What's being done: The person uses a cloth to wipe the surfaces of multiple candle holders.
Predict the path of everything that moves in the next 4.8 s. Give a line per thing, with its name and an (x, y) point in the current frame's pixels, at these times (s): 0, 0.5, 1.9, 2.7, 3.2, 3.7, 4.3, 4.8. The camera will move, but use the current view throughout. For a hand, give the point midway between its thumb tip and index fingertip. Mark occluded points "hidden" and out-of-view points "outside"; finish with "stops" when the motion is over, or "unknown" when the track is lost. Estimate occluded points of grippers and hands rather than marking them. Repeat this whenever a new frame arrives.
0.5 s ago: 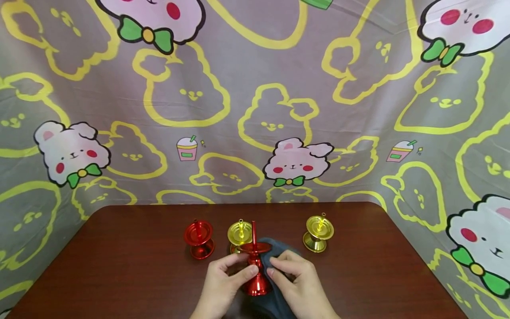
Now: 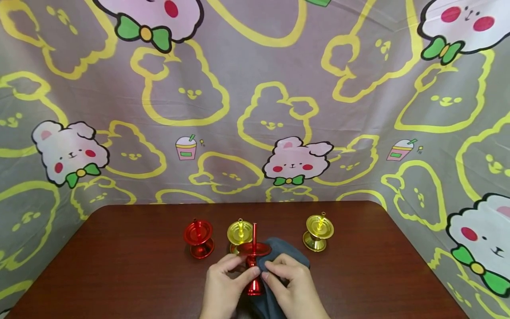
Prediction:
red candle holder: (253, 265) (256, 260) (253, 264) (255, 265) (254, 266) (269, 268) (286, 244) (289, 230)
dark blue-gray cloth: (273, 281) (276, 286) (272, 279) (273, 283) (277, 276) (290, 284) (354, 296) (370, 304)
left hand: (256, 262) (250, 257) (251, 259) (253, 262) (254, 265) (268, 265) (285, 243) (287, 233)
right hand: (262, 269) (269, 260) (263, 269) (267, 268) (260, 274) (290, 273) (367, 287) (397, 304)

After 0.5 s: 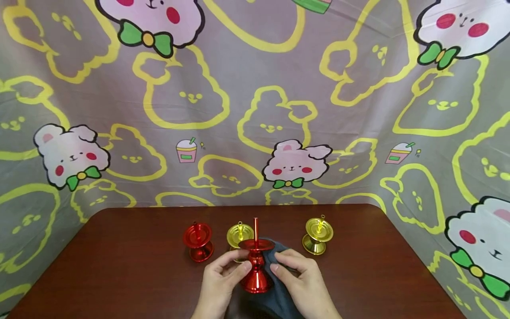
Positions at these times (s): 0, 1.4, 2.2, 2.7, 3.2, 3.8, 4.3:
red candle holder: (256, 262) (253, 266) (254, 267) (254, 269) (268, 271) (286, 246) (289, 233)
dark blue-gray cloth: (276, 288) (271, 282) (273, 286) (277, 278) (289, 287) (354, 298) (370, 306)
left hand: (249, 259) (251, 262) (252, 264) (254, 267) (267, 268) (285, 246) (287, 235)
right hand: (269, 263) (262, 271) (266, 270) (260, 276) (289, 275) (367, 290) (397, 307)

